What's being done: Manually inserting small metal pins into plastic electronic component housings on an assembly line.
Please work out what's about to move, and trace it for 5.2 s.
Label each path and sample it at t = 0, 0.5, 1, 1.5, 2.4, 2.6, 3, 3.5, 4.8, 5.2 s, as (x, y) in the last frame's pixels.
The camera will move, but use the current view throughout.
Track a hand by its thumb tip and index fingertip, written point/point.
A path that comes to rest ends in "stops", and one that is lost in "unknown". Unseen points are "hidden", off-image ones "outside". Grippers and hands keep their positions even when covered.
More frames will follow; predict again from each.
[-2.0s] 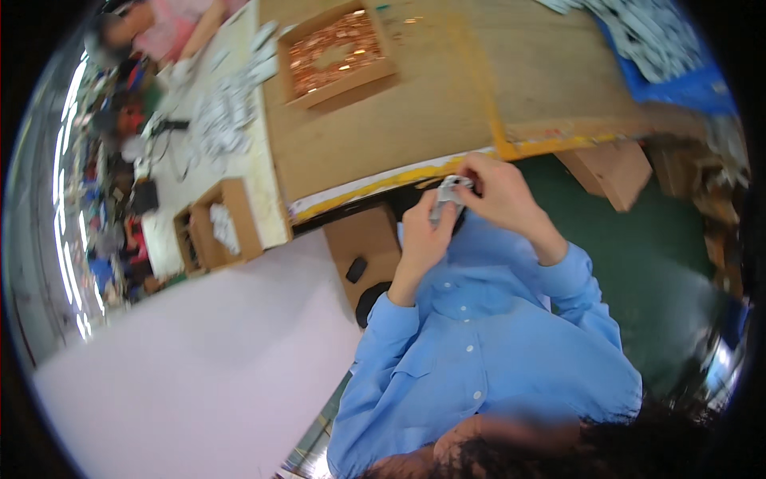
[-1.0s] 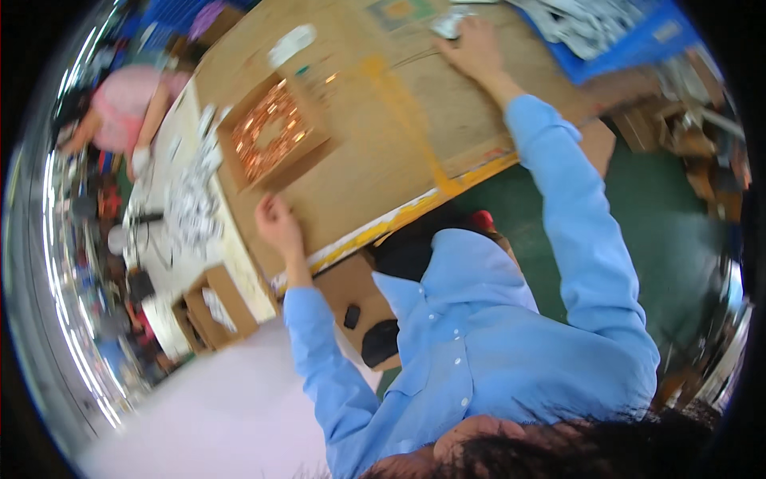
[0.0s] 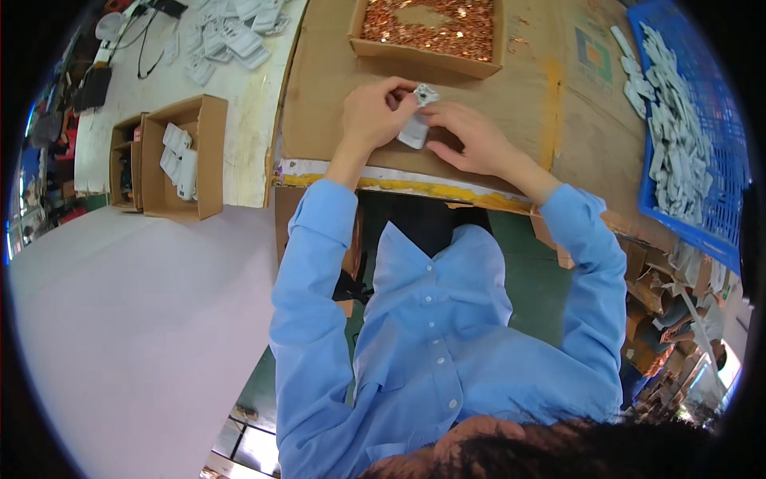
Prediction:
white plastic housing: (418, 116) (428, 119) (428, 111) (416, 102) (529, 248) (523, 255) (512, 252) stops
left hand: (414, 96)/(412, 88) (438, 127)/(420, 100) (440, 135)/(421, 102) (426, 116)/(405, 87) (512, 248)/(519, 223) (506, 252)/(516, 233) (498, 242)/(503, 233) (500, 245)/(503, 233) stops
right hand: (433, 148)/(431, 125) (440, 7)/(436, 1) (428, 2)/(433, 2) (502, 126)/(500, 126) (525, 240)/(541, 233) (517, 247)/(532, 236) (514, 244)/(521, 239) (509, 247)/(517, 242) stops

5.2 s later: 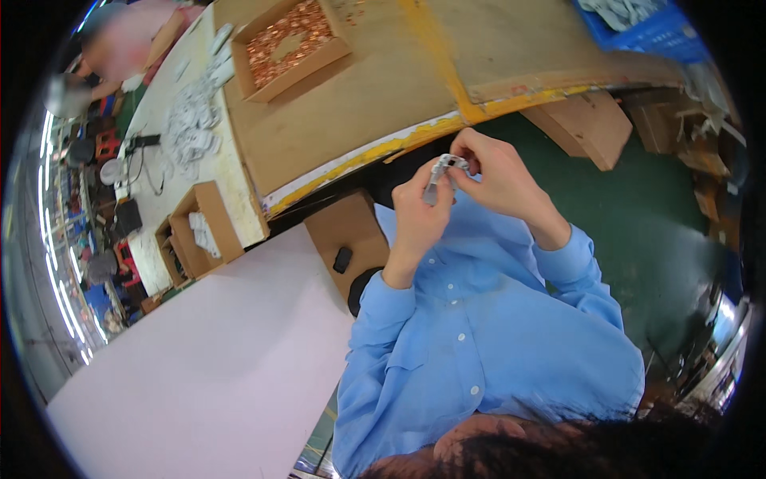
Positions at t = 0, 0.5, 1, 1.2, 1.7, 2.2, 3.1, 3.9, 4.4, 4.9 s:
white plastic housing: (443, 172) (351, 153) hidden hidden hidden hidden hidden hidden hidden hidden
white plastic housing: hidden hidden hidden hidden outside outside (306, 111) (310, 110) (310, 109) (298, 111)
left hand: (447, 175)/(449, 160) (354, 160)/(352, 153) (200, 137)/(187, 150) (250, 116)/(240, 118) (288, 104)/(283, 109) (297, 102)/(295, 104) (300, 106)/(302, 107) (302, 107)/(302, 110) (304, 106)/(303, 109) (294, 103)/(299, 102)
right hand: (454, 171)/(460, 158) (413, 122)/(420, 103) (408, 88)/(416, 79) (416, 88)/(420, 76) outside outside (294, 19)/(299, 18) (301, 26)/(308, 24) (290, 29)/(279, 30) (322, 34)/(327, 30)

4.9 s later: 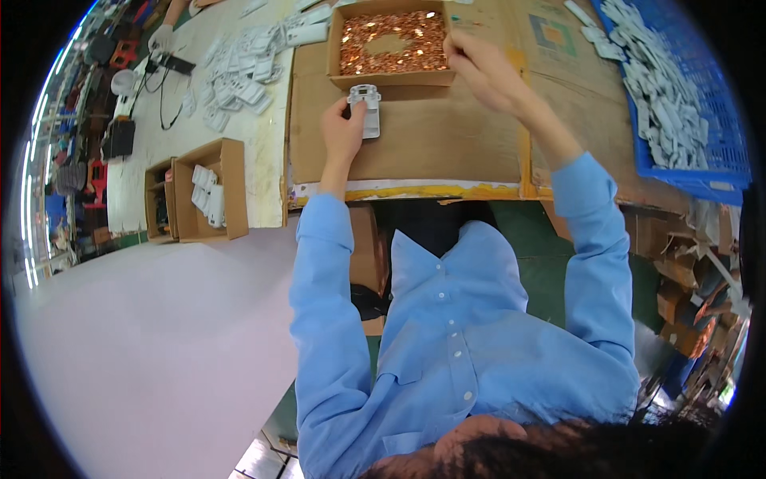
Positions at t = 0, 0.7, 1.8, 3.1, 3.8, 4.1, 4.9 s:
white plastic housing: (365, 110) (489, 203) (490, 214) (485, 217) (485, 216) (459, 204) hidden
left hand: (366, 101)/(368, 101) (485, 202)/(496, 187) (484, 213)/(490, 205) (483, 219)/(489, 207) (484, 220)/(489, 205) (454, 217)/(452, 198) (334, 93)/(312, 84)
right hand: (449, 59)/(452, 57) (502, 201)/(509, 198) (498, 213)/(508, 207) (491, 219)/(503, 209) (492, 221)/(502, 211) (474, 202)/(482, 189) (508, 147)/(514, 139)

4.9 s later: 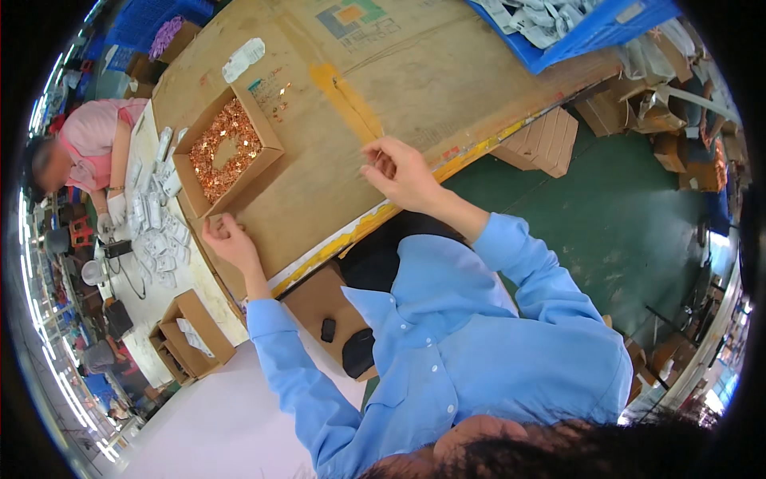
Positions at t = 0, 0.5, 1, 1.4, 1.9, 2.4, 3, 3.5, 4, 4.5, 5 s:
white plastic housing: hidden hidden outside (397, 50) (358, 103) (269, 211) (269, 224) (266, 225) (264, 225) (262, 225) (258, 221)
white plastic housing: hidden hidden outside (429, 49) (419, 96) (414, 101) stops
left hand: (225, 215)/(208, 218) (234, 222)/(215, 225) (235, 216)/(216, 219) (230, 212)/(212, 216) (279, 210)/(275, 205) (259, 212)/(266, 207) (259, 231)/(252, 213) (264, 229)/(246, 212) (262, 230)/(245, 213) (261, 227)/(245, 212) (261, 221)/(244, 209)
right hand: (367, 169)/(370, 155) outside outside (397, 74)/(398, 55) (371, 130)/(368, 112) (290, 189)/(276, 176) (239, 127)/(236, 128) (243, 120)/(241, 118) (239, 123)/(243, 119) (241, 125)/(243, 120) (249, 154)/(255, 162)

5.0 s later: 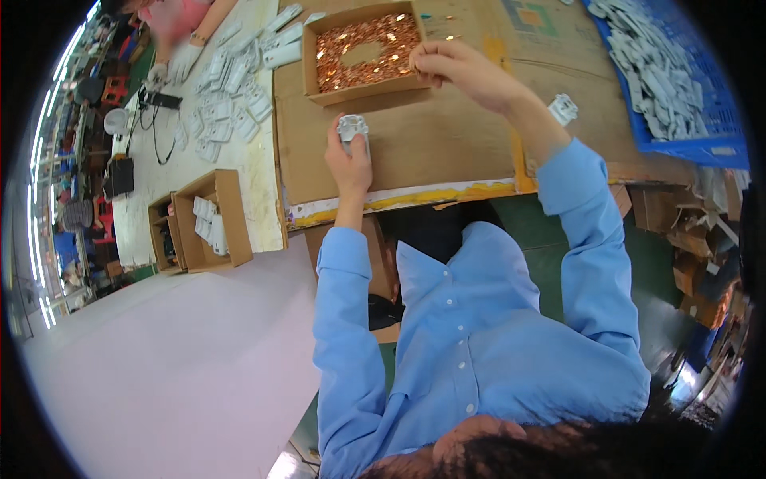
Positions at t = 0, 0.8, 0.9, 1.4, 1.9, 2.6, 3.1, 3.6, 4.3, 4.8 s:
white plastic housing: (353, 134) (434, 186) (436, 189) (478, 195) (477, 207) (483, 216) stops
left hand: (357, 135)/(343, 115) (437, 178)/(439, 170) (438, 181)/(440, 170) (480, 204)/(476, 175) (478, 215)/(473, 188) (481, 215)/(483, 202) stops
right hand: (416, 62)/(413, 73) (477, 116)/(475, 115) (482, 114)/(481, 113) (492, 203)/(492, 198) (487, 206)/(496, 195) (491, 212)/(498, 203) stops

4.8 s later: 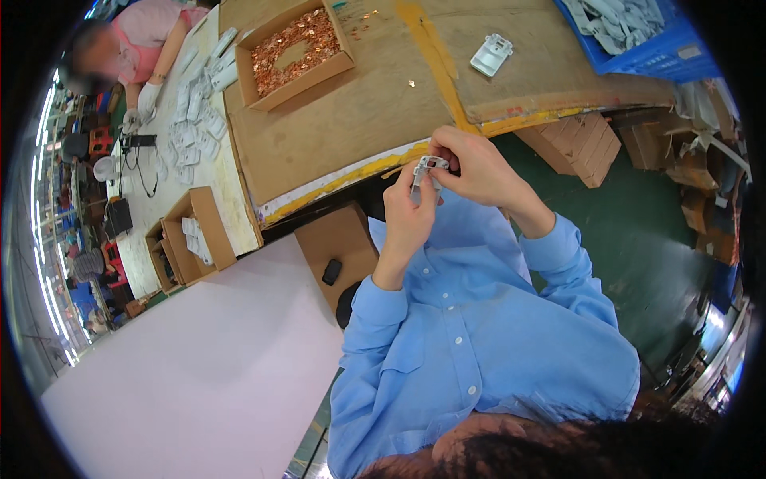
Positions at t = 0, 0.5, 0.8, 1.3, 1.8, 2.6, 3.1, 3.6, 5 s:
white plastic housing: (427, 172) (393, 167) (243, 151) hidden hidden hidden hidden hidden hidden
white plastic housing: (491, 55) (491, 55) (493, 56) (477, 59) (371, 146) (346, 131) (365, 142) (395, 153) (406, 148)
small copper pin: (410, 83) (410, 83) (410, 83) (410, 83) (410, 83) (415, 78) (404, 118) (400, 140) hidden
left hand: (428, 175)/(431, 162) (388, 178)/(384, 167) (249, 154)/(249, 154) (278, 133)/(271, 129) (357, 125)/(371, 122) (330, 115)/(343, 111) (358, 121)/(368, 115) (393, 150)/(397, 124) (407, 148)/(406, 132)
right hand: (436, 170)/(440, 156) (425, 143)/(430, 127) (480, 72)/(489, 56) (469, 84)/(475, 68) (390, 176)/(380, 155) (430, 79)/(422, 76) (410, 119)/(408, 112) (406, 142)/(407, 137) (416, 142)/(425, 134)

